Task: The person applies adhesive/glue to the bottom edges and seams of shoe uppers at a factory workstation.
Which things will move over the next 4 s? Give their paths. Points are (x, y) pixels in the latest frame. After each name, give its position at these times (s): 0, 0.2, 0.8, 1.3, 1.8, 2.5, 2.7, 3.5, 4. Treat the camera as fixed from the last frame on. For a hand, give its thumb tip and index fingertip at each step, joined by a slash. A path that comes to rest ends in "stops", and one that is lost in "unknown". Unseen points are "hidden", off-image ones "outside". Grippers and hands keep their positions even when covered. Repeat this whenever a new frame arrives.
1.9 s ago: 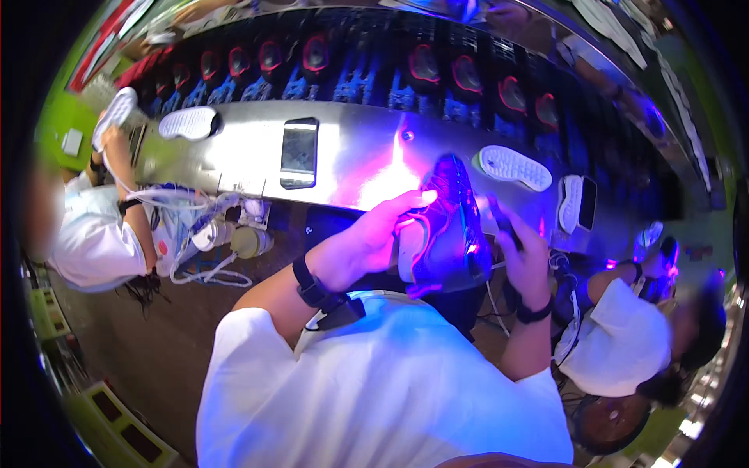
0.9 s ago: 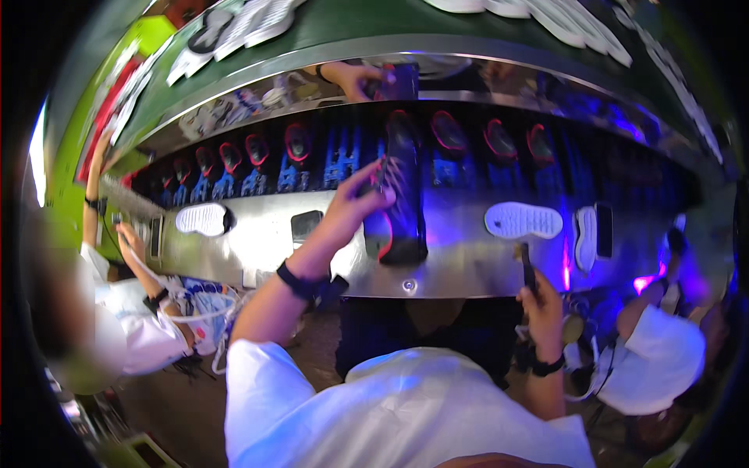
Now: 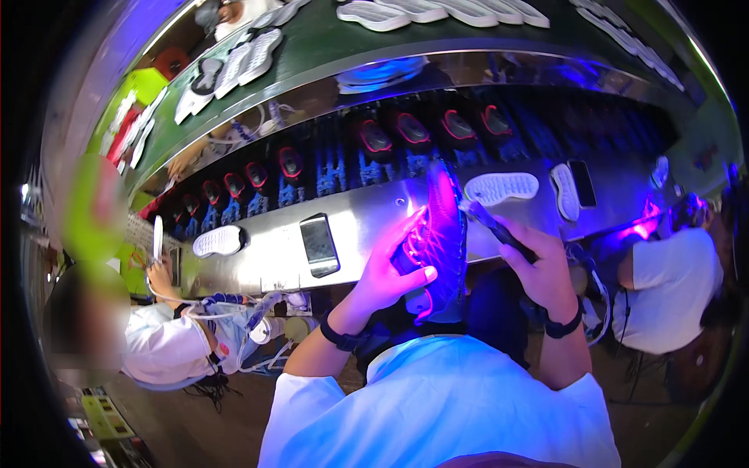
glue brush with hose: (501, 232) (507, 236) (530, 234) (517, 234) (533, 238) (498, 240) (475, 248) (480, 273) (494, 285)
black shoe upper with red trim: (438, 243) (413, 220) hidden hidden hidden hidden hidden hidden hidden
black shoe upper with red trim: hidden hidden hidden hidden hidden (425, 256) (430, 271) (432, 273) (439, 270)
left hand: (434, 274)/(423, 213) (412, 222)/(398, 186) (341, 115)/(334, 111) (365, 122)/(356, 120) (388, 117)/(384, 116) (445, 278)/(418, 234) (448, 305)/(435, 271) (438, 305)/(438, 280) (450, 301)/(451, 267)
right hand: (503, 251)/(499, 217) (512, 255)/(510, 230) (529, 255)/(530, 236) (517, 253)/(516, 232) (528, 253)/(532, 235) (499, 252)/(498, 233) (483, 258)/(478, 240) (483, 285)/(476, 267) (497, 297)/(490, 281)

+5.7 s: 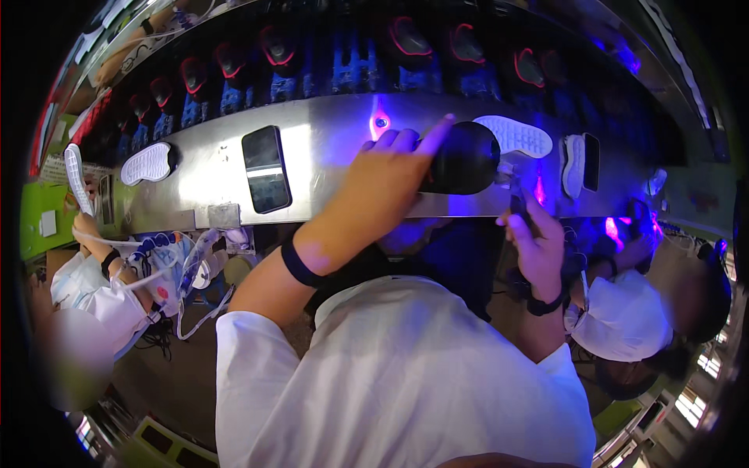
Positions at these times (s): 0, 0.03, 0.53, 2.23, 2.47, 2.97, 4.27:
glue brush with hose: (516, 201) (513, 202) (512, 188) (530, 235) (544, 221) (527, 215) (560, 198)
black shoe upper with red trim: (447, 158) (445, 157) (446, 208) (438, 219) (465, 211) (454, 207) hidden
left hand: (431, 192)/(439, 120) (421, 191)/(432, 121) (433, 270)/(444, 174) (420, 188)/(436, 198) (436, 185)/(465, 200) (427, 190)/(476, 223) (326, 23)/(316, 17)
right hand: (509, 220)/(512, 192) (505, 219)/(506, 191) (515, 216)/(514, 182) (539, 261)/(539, 228) (552, 246)/(552, 214) (527, 235)/(529, 204) (554, 220)/(555, 204)

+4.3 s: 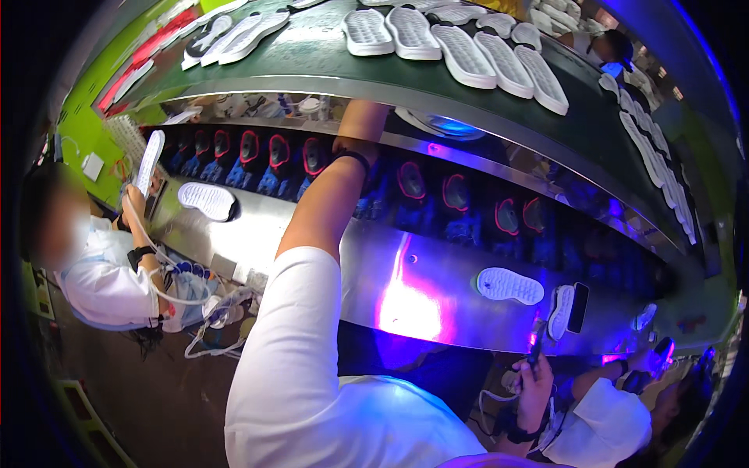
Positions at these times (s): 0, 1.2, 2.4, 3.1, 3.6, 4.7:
glue brush with hose: (536, 344) (509, 339) (444, 362) (450, 371) (464, 378) (514, 351)
black shoe upper with red trim: hidden (423, 213) (405, 341) (410, 342) (430, 348) (476, 317)
left hand: (383, 143)/(377, 133) (425, 194)/(429, 192) (397, 368)/(411, 353) (407, 374)/(421, 351) (431, 377)/(449, 346) (474, 340)/(487, 292)
right hand: (525, 362)/(530, 348) (501, 350)/(512, 334) (442, 375)/(444, 355) (448, 384)/(449, 366) (460, 392)/(464, 371) (508, 364)/(517, 345)

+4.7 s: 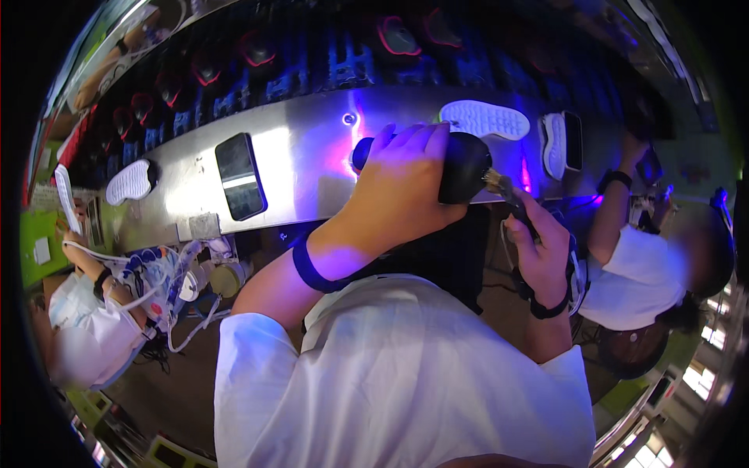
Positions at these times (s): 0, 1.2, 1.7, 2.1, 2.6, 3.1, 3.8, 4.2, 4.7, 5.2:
glue brush with hose: (513, 202) (493, 199) (487, 233) (483, 243) (500, 244) (510, 200) (477, 215) (510, 216) (510, 246) (469, 189)
black shoe upper with red trim: (442, 165) (432, 216) (426, 215) (390, 215) (405, 206) (420, 199) (391, 204) (400, 184) (425, 196) (406, 171)
left hand: (452, 199)/(445, 125) (436, 254)/(435, 197) (427, 217)/(417, 187) (393, 211)/(381, 176) (397, 185)/(402, 180) (378, 178)/(405, 183) (357, 195)/(410, 216) (385, 167)/(388, 136) (420, 175)/(414, 144) (399, 201)/(403, 126)
right hand: (511, 222)/(514, 192) (492, 222)/(486, 190) (490, 255)/(484, 226) (493, 264)/(479, 233) (503, 268)/(499, 237) (525, 228)/(521, 190) (468, 230)/(464, 202) (515, 232)/(513, 194) (517, 264)/(515, 233) (467, 209)/(471, 178)

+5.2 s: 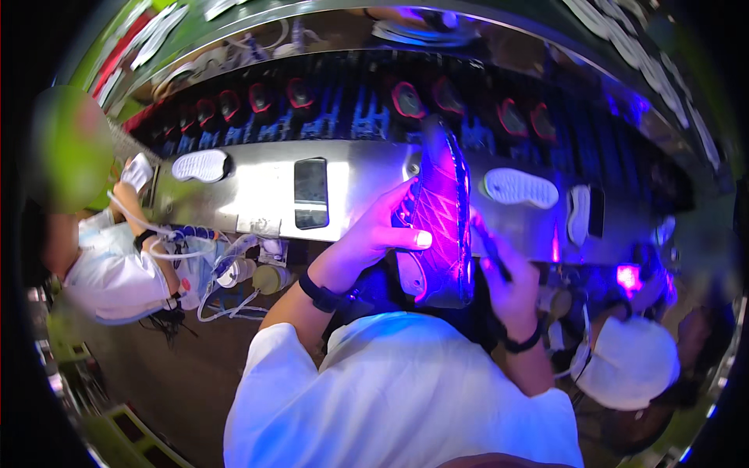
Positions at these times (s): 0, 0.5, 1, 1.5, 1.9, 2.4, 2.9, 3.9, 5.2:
glue brush with hose: (488, 245) (519, 227) (532, 235) (532, 235) (532, 240) (516, 230) (463, 226) (469, 274) (523, 243)
black shoe upper with red trim: (438, 220) (346, 72) hidden hidden hidden hidden hidden hidden hidden
black shoe upper with red trim: hidden hidden hidden hidden (406, 91) (414, 173) (415, 256) (419, 252) (475, 211)
left hand: (428, 241)/(442, 184) (360, 78)/(348, 81) (408, 87)/(400, 83) (408, 74)/(397, 62) (423, 76)/(416, 74) (431, 200)/(414, 158) (424, 290)/(424, 262) (426, 288)/(433, 255) (480, 237)/(479, 181)
right hand: (484, 261)/(492, 236) (510, 249)/(515, 229) (526, 251)/(531, 236) (527, 252)/(532, 235) (525, 257)/(534, 237) (508, 247)/(515, 226) (463, 239)/(464, 219) (470, 290)/(466, 267) (520, 259)/(525, 234)

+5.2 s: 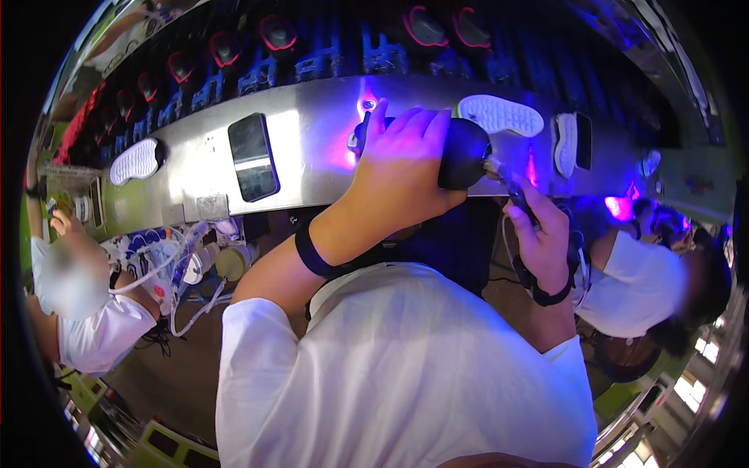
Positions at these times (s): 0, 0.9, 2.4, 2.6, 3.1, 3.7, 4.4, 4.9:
glue brush with hose: (513, 190) (521, 180) (512, 250) (518, 247) (536, 201) (502, 190) (520, 173) (536, 175)
black shoe upper with red trim: (442, 152) (455, 198) (432, 200) (434, 199) (445, 195) (425, 213) (329, 57) hidden
left hand: (454, 186)/(444, 111) (459, 257)/(463, 178) (432, 172)/(429, 160) (425, 163)/(430, 164) (411, 168)/(448, 200) (404, 158)/(438, 165) (345, 30)/(331, 28) outside
right hand: (509, 210)/(514, 177) (523, 205)/(517, 166) (511, 269)/(507, 240) (515, 267)/(514, 239) (540, 224)/(539, 188) (492, 207)/(489, 175) (515, 199)/(518, 171) (530, 198)/(537, 178)

